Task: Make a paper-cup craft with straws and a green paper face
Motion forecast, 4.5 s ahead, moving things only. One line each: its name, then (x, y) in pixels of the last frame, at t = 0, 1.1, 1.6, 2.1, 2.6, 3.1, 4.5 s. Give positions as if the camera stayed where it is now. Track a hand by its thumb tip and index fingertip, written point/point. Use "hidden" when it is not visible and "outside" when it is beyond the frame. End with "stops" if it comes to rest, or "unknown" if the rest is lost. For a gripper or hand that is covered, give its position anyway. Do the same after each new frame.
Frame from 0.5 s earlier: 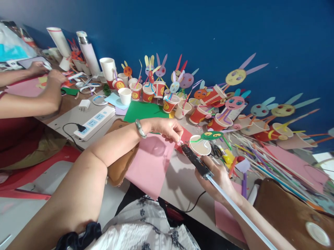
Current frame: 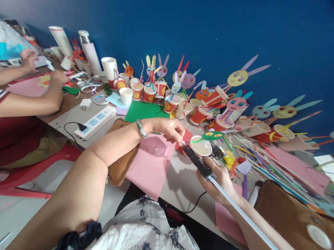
right hand: (200, 171)/(203, 172) (201, 172)/(204, 172) (196, 170)/(195, 160) (196, 167)/(195, 162) (196, 167)/(201, 171) stops

